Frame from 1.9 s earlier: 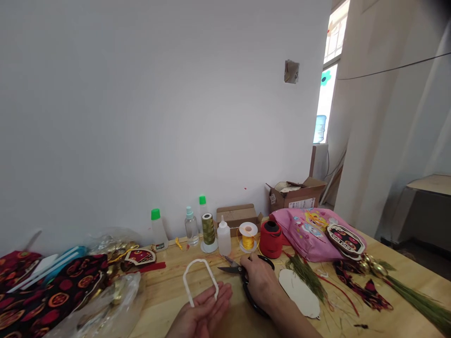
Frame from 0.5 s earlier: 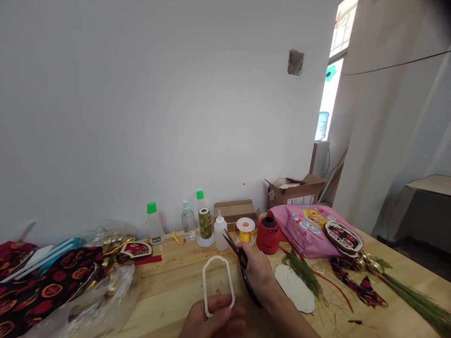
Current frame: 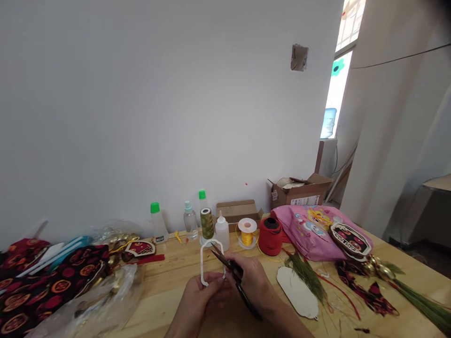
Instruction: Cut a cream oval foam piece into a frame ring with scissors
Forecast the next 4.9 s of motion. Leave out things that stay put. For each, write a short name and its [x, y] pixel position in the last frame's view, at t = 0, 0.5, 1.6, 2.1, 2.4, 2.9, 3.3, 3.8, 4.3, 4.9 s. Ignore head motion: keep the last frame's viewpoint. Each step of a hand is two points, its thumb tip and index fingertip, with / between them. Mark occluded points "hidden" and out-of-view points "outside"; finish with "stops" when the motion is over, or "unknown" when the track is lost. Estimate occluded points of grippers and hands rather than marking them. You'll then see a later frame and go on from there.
cream foam frame ring: [213, 263] [214, 274] [209, 272] [206, 275] [206, 271] [201, 270] [211, 272] [213, 277] [195, 271] [197, 275]
black-handled scissors: [233, 269] [221, 277] [232, 273] [228, 276] [226, 273] [241, 261] [245, 266] [241, 268] [232, 274] [232, 275]
left hand: [225, 276]/[226, 280] [226, 293]/[222, 303] [224, 281]/[227, 288] [224, 284]/[230, 283] [223, 280]/[227, 288] [215, 281]/[218, 278] [218, 291]/[224, 289] [227, 290]/[233, 292] [211, 274]/[217, 266] [215, 277]/[216, 287]
right hand: [232, 274]/[221, 264] [232, 277]/[223, 274] [227, 276]/[219, 262] [225, 274]/[218, 265] [225, 277]/[218, 266] [241, 263]/[233, 255] [231, 263]/[231, 252] [225, 264]/[227, 255] [240, 289]/[231, 275] [240, 282]/[233, 275]

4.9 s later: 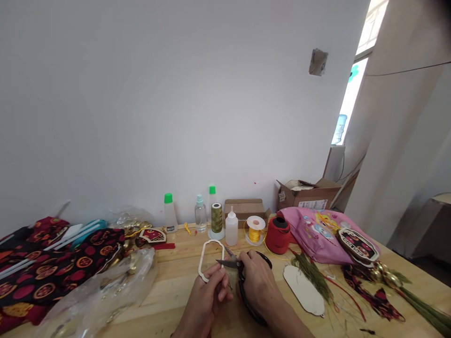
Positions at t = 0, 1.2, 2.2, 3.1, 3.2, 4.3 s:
cream foam frame ring: [211, 262] [208, 265] [209, 267] [209, 269] [211, 271] [214, 274]
black-handled scissors: [240, 267] [238, 268] [250, 267] [242, 272] [248, 261] [245, 266]
left hand: [228, 265]/[228, 274] [223, 271]/[222, 273] [223, 271]/[224, 259] [221, 275]/[216, 275] [225, 280]/[220, 274] [231, 283]/[229, 276]
right hand: [248, 273]/[241, 267] [247, 275]/[241, 271] [259, 275]/[250, 270] [252, 272]/[247, 271] [258, 267]/[253, 264] [256, 268]/[250, 266]

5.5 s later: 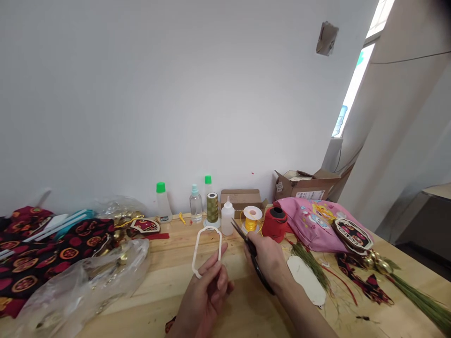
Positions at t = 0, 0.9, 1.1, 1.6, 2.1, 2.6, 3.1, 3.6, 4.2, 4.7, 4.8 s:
cream foam frame ring: [207, 253] [231, 254] [233, 253] [232, 253] [233, 246] [233, 240] [231, 243] [223, 247] [231, 242] [230, 251] [232, 249]
black-handled scissors: [251, 248] [259, 243] [261, 242] [260, 243] [263, 243] [264, 242] [261, 247] [251, 257] [259, 247] [254, 251] [256, 248]
left hand: [221, 260]/[225, 244] [230, 274]/[242, 266] [234, 276]/[238, 269] [237, 274]/[236, 271] [234, 266]/[234, 261] [228, 259]/[230, 257] [223, 258]/[227, 263] [215, 258]/[217, 262] [222, 257]/[223, 260] [221, 259]/[224, 269] [222, 258]/[225, 267]
right hand: [251, 246]/[248, 249] [245, 245]/[245, 236] [246, 243]/[247, 236] [246, 243]/[247, 235] [248, 239]/[249, 235] [248, 237]/[250, 233] [245, 244]/[247, 242] [235, 257]/[237, 257] [244, 242]/[247, 242] [243, 242]/[240, 255] [247, 239]/[243, 253]

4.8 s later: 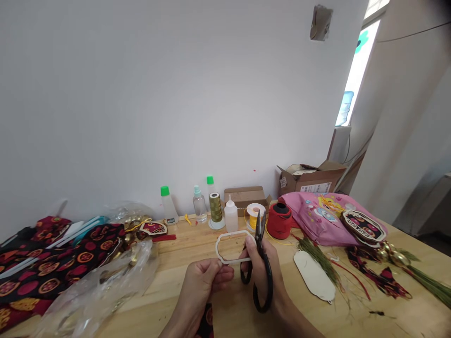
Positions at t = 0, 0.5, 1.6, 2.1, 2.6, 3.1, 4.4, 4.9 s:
left hand: [225, 257]/[229, 265] [224, 256]/[228, 265] [226, 256]/[228, 260] [226, 257]/[229, 262] [228, 255]/[231, 257] [226, 261]/[229, 274] [224, 265]/[227, 280] [218, 263]/[221, 274]
right hand: [248, 236]/[246, 251] [245, 240]/[244, 254] [255, 230]/[245, 238] [253, 231]/[248, 245] [255, 229]/[250, 244] [250, 236]/[245, 253] [247, 239]/[244, 260] [252, 234]/[249, 251]

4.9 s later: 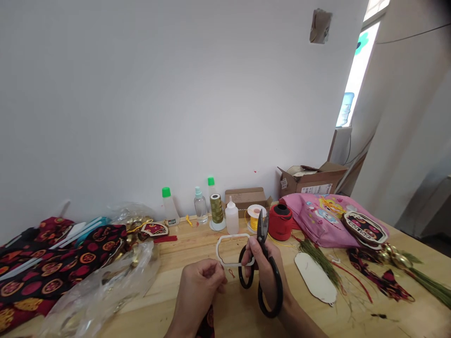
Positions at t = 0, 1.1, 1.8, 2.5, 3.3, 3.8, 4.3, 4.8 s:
cream foam frame ring: [235, 250] [236, 249] [232, 249] [229, 274] [227, 270] [227, 271] [230, 267] [231, 276]
black-handled scissors: [261, 247] [262, 246] [258, 248] [251, 253] [251, 254] [250, 251] [255, 247] [249, 250]
left hand: [219, 264]/[222, 275] [221, 254]/[225, 251] [215, 252]/[221, 255] [228, 269]/[237, 265] [235, 290]/[239, 291] [239, 289]/[239, 293] [239, 296]/[247, 290] [240, 287]/[248, 309]
right hand: [253, 235]/[250, 253] [256, 233]/[249, 245] [250, 235]/[246, 249] [239, 245]/[237, 259] [237, 248]/[238, 255] [238, 248]/[237, 254] [242, 242]/[242, 251] [239, 247]/[239, 255]

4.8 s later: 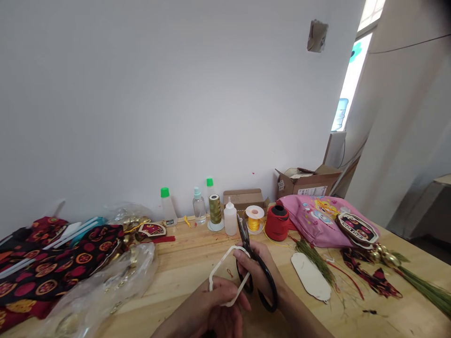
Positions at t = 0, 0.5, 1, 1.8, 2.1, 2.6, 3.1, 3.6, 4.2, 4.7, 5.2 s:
cream foam frame ring: [230, 275] [201, 243] [193, 242] [203, 249] [202, 251] [205, 255] [201, 253] stops
black-handled scissors: [247, 250] [244, 252] [246, 250] [237, 259] [237, 259] [245, 251] [237, 260] [238, 261] [239, 259] [237, 261] [239, 252]
left hand: [239, 286]/[247, 307] [210, 247]/[214, 264] [208, 247]/[209, 266] [217, 256]/[217, 277] [217, 258]/[219, 277] [217, 257]/[219, 273] [217, 257]/[221, 266] [215, 256]/[221, 264] [216, 257]/[219, 271] [216, 258]/[220, 270] [217, 260]/[223, 274]
right hand: [238, 247]/[238, 255] [239, 264]/[238, 247] [247, 262]/[241, 249] [243, 268]/[235, 257] [242, 270]/[237, 261] [245, 263]/[243, 253] [241, 270]/[237, 262] [242, 271]/[237, 262] [244, 270]/[239, 263] [242, 271]/[238, 262] [244, 264]/[240, 256]

